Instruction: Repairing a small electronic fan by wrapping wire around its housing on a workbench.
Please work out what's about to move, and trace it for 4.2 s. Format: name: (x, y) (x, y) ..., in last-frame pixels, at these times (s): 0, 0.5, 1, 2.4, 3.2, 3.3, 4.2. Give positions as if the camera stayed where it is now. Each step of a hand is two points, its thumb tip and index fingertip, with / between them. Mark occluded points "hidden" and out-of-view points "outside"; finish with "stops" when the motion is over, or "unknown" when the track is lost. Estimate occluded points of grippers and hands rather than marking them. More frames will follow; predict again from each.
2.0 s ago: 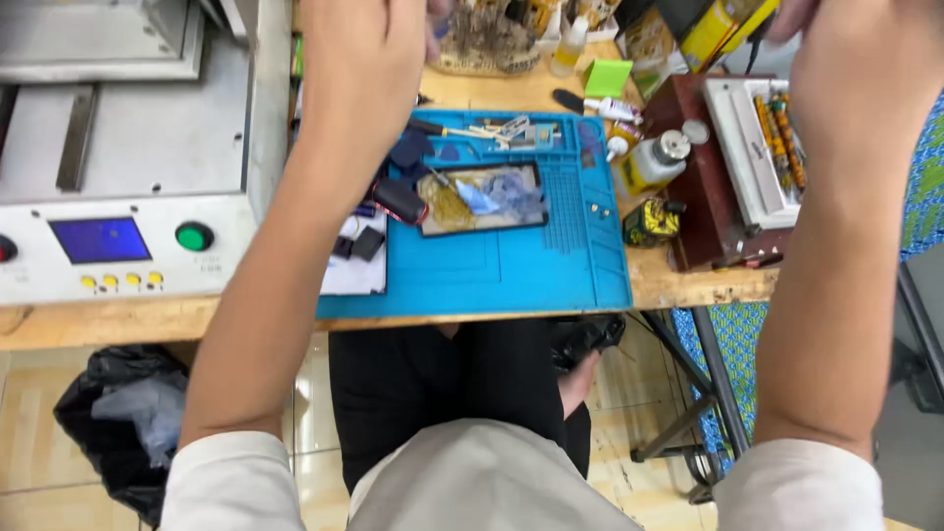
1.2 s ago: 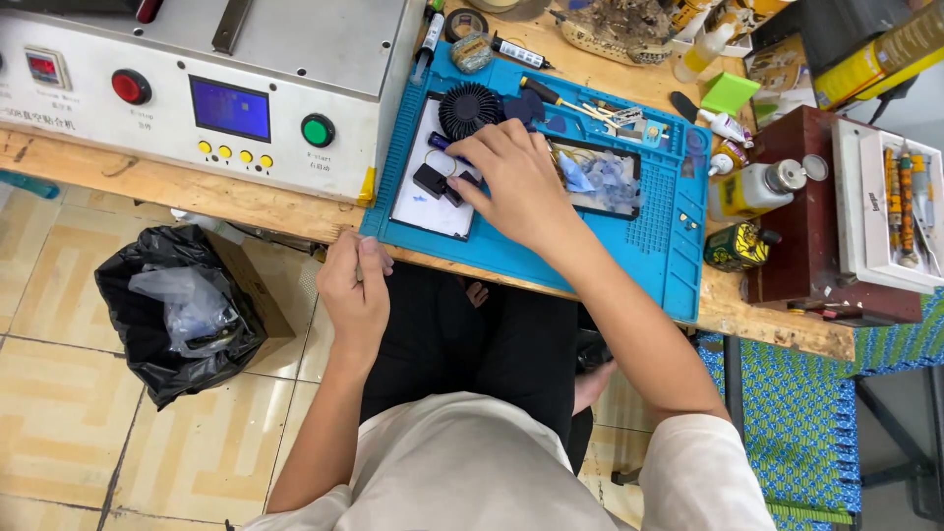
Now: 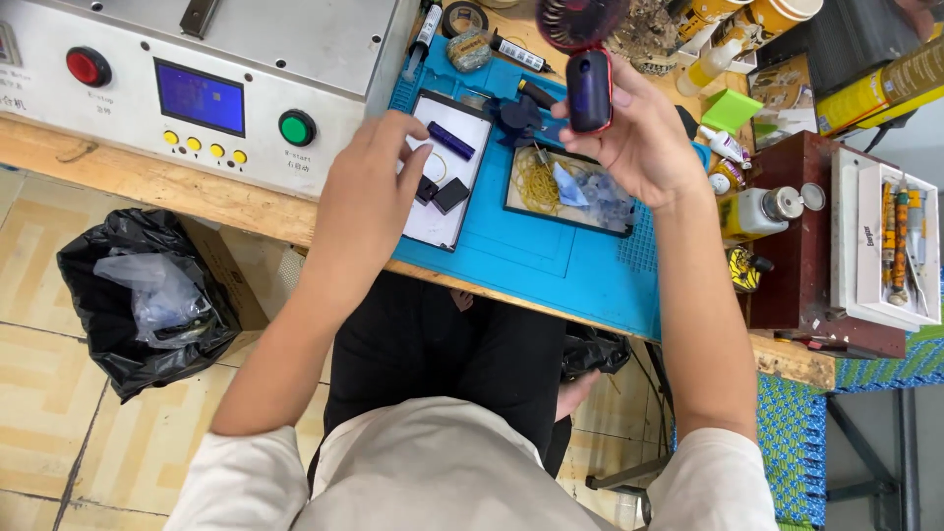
black and red handheld fan: (584, 53) (659, 72) (663, 83) (608, 141) (601, 141) (600, 140) (611, 134)
thin yellow wire loop (rubber band): (434, 167) (434, 167) (458, 154) (571, 75) (581, 92) (578, 92) (589, 90)
left hand: (425, 148)/(421, 140) (412, 155)/(406, 152) (444, 143)/(442, 138) (561, 48)/(564, 28) (580, 79)/(582, 52) (578, 80)/(581, 51) (588, 92)/(584, 61)
right hand: (608, 95)/(578, 57) (649, 91)/(591, 111) (639, 95)/(593, 103) (578, 157)/(560, 110) (560, 181)/(557, 108) (563, 181)/(559, 123) (586, 150)/(572, 106)

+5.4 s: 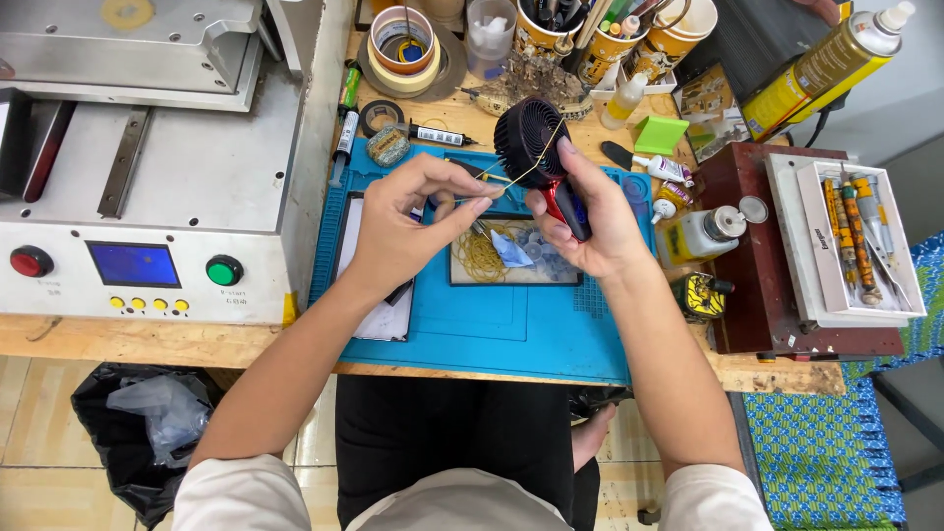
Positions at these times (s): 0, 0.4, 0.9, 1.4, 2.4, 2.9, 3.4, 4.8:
black and red handheld fan: (540, 162) (554, 157) (556, 169) (467, 253) (536, 164) (531, 171) (502, 216) (487, 233)
thin yellow wire loop (rubber band): (527, 168) (551, 164) (547, 185) (470, 253) (523, 158) (525, 169) (504, 215) (487, 239)
left hand: (486, 199)/(480, 190) (483, 187)/(485, 181) (464, 177)/(450, 190) (454, 158)/(452, 200) (477, 205)/(458, 233) (478, 193)/(460, 221) (472, 207)/(474, 218) (476, 189)/(480, 186)
right hand: (566, 145)/(525, 162) (586, 142)/(532, 170) (594, 151)/(527, 177) (477, 267)/(463, 212) (556, 153)/(539, 136) (552, 160)/(525, 137) (517, 222)/(502, 171) (494, 259)/(499, 188)

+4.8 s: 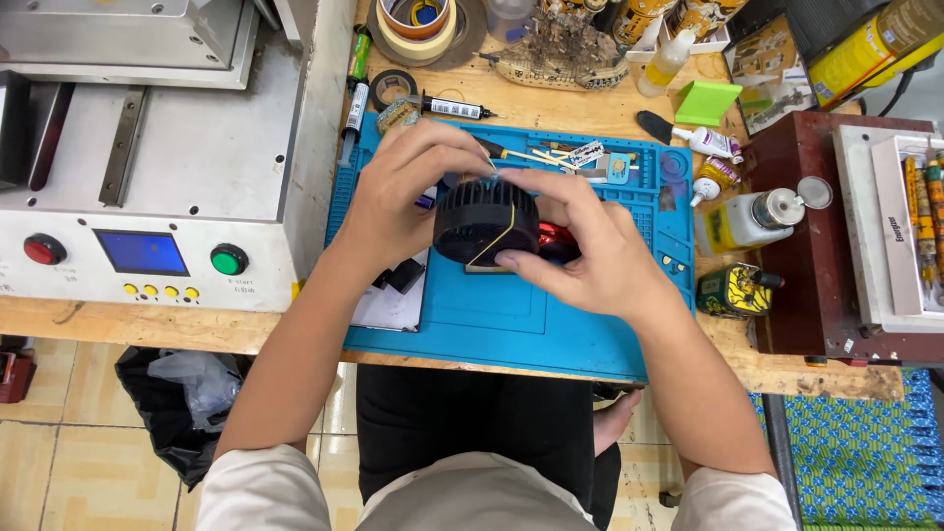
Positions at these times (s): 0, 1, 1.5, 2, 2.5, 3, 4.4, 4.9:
black and red handheld fan: (499, 227) (547, 170) (568, 161) (522, 229) (538, 207) (490, 266) (494, 233) (541, 164)
thin yellow wire loop (rubber band): (499, 233) (542, 161) (575, 159) (534, 222) (552, 203) (489, 264) (490, 226) (544, 153)
left hand: (487, 177)/(491, 173) (489, 189)/(486, 167) (484, 189)/(483, 186) (470, 218)/(458, 220) (470, 190)/(459, 214) (436, 126)/(477, 199) (491, 254)/(501, 224) (518, 237)/(524, 191)
right hand: (506, 256)/(513, 176) (566, 169)/(550, 130) (605, 147)/(546, 146) (556, 224)/(504, 188) (577, 202)/(521, 161) (503, 280)/(476, 233) (502, 239)/(491, 188) (558, 158)/(554, 119)

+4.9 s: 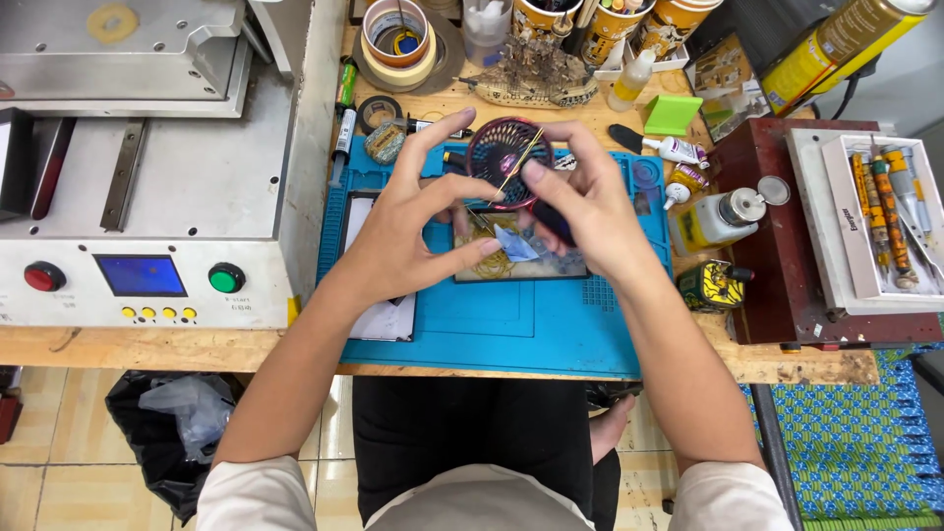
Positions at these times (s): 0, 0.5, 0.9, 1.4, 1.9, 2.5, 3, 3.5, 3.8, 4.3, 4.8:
black and red handheld fan: (516, 173) (528, 160) (489, 234) (473, 291) (492, 190) (511, 164) (543, 151) (536, 157) (533, 161) (541, 168) (488, 255)
thin yellow wire loop (rubber band): (518, 162) (527, 153) (492, 228) (485, 291) (492, 195) (498, 172) (532, 150) (523, 149) (520, 162) (548, 166) (495, 253)
left hand: (497, 239)/(500, 196) (484, 212)/(491, 202) (429, 186)/(431, 204) (433, 205)/(438, 216) (502, 228)/(465, 220) (475, 209)/(470, 206) (474, 194)/(483, 185) (474, 194)/(484, 185) (471, 197)/(480, 188) (476, 190)/(473, 187) (436, 161)/(433, 195)
right hand: (531, 166)/(526, 133) (543, 149)/(538, 143) (500, 218)/(493, 170) (486, 310)/(471, 241) (484, 215)/(510, 153) (514, 185)/(538, 133) (553, 147)/(557, 123) (552, 149)/(536, 139) (558, 149)/(521, 155) (570, 161)/(520, 166) (504, 263)/(486, 211)

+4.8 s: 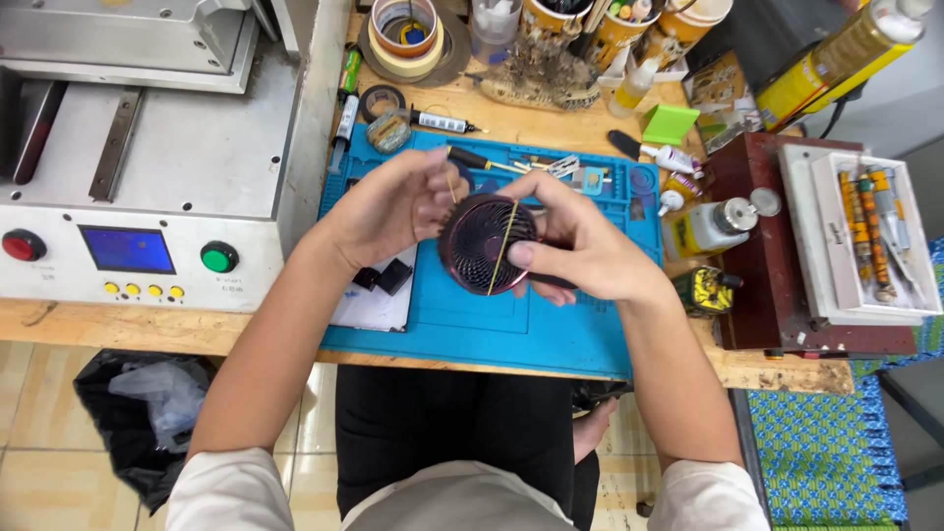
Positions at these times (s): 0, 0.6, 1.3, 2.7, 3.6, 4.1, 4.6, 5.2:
black and red handheld fan: (496, 246) (559, 161) (541, 168) (473, 278) (480, 248) (495, 212) (530, 171) (528, 164)
thin yellow wire loop (rubber band): (501, 245) (547, 176) (524, 163) (471, 273) (474, 243) (496, 205) (525, 158) (521, 151)
left hand: (447, 150)/(441, 184) (477, 205)/(464, 230) (458, 161)/(444, 187) (470, 179)/(481, 225) (470, 225)/(485, 203) (480, 250)/(502, 210) (484, 200)/(481, 201) (479, 179)/(478, 179)
right hand: (512, 255)/(496, 202) (587, 151)/(561, 115) (562, 157)/(536, 135) (489, 283)/(472, 251) (494, 262)/(486, 215) (501, 223)/(494, 166) (546, 162)/(541, 140) (543, 161)/(532, 139)

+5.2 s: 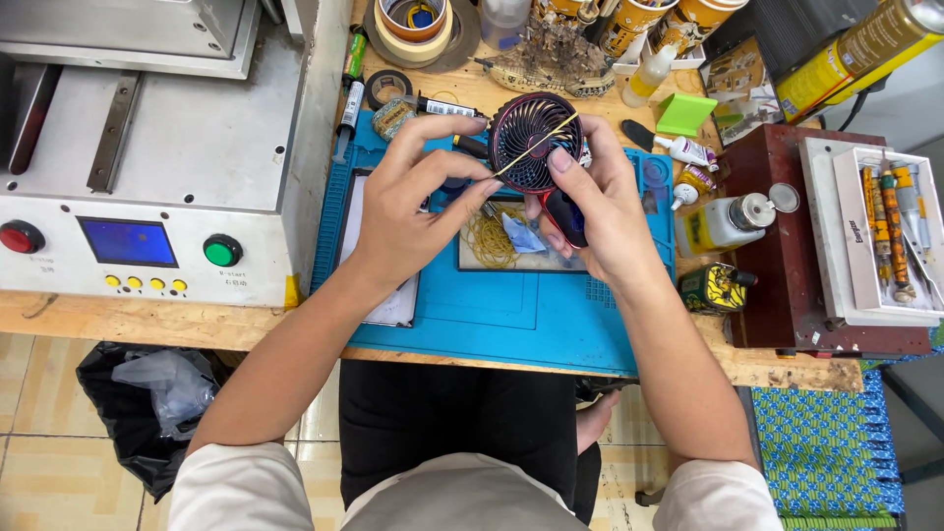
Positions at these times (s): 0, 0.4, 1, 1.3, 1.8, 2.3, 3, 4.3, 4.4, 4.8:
black and red handheld fan: (540, 158) (539, 157) (543, 157) (526, 166) (525, 162) (526, 157) (525, 159) (521, 158) (523, 158) (519, 165)
thin yellow wire loop (rubber band): (534, 145) (532, 143) (542, 153) (522, 153) (522, 147) (519, 140) (515, 144) (513, 142) (515, 140) (508, 145)
left hand: (489, 173)/(489, 174) (479, 165)/(471, 152) (476, 172)/(465, 156) (487, 185)/(478, 176) (482, 167)/(478, 163) (472, 157)/(471, 161) (478, 161)/(473, 158) (462, 154)/(468, 163) (462, 156)/(467, 165) (470, 162)/(465, 160)
right hand: (556, 155)/(544, 132) (555, 151)/(542, 131) (569, 147)/(521, 166) (544, 157)/(518, 157) (538, 167)/(526, 142) (548, 149)/(522, 132) (553, 148)/(506, 157) (544, 153)/(519, 133) (547, 151)/(520, 135) (536, 152)/(512, 167)

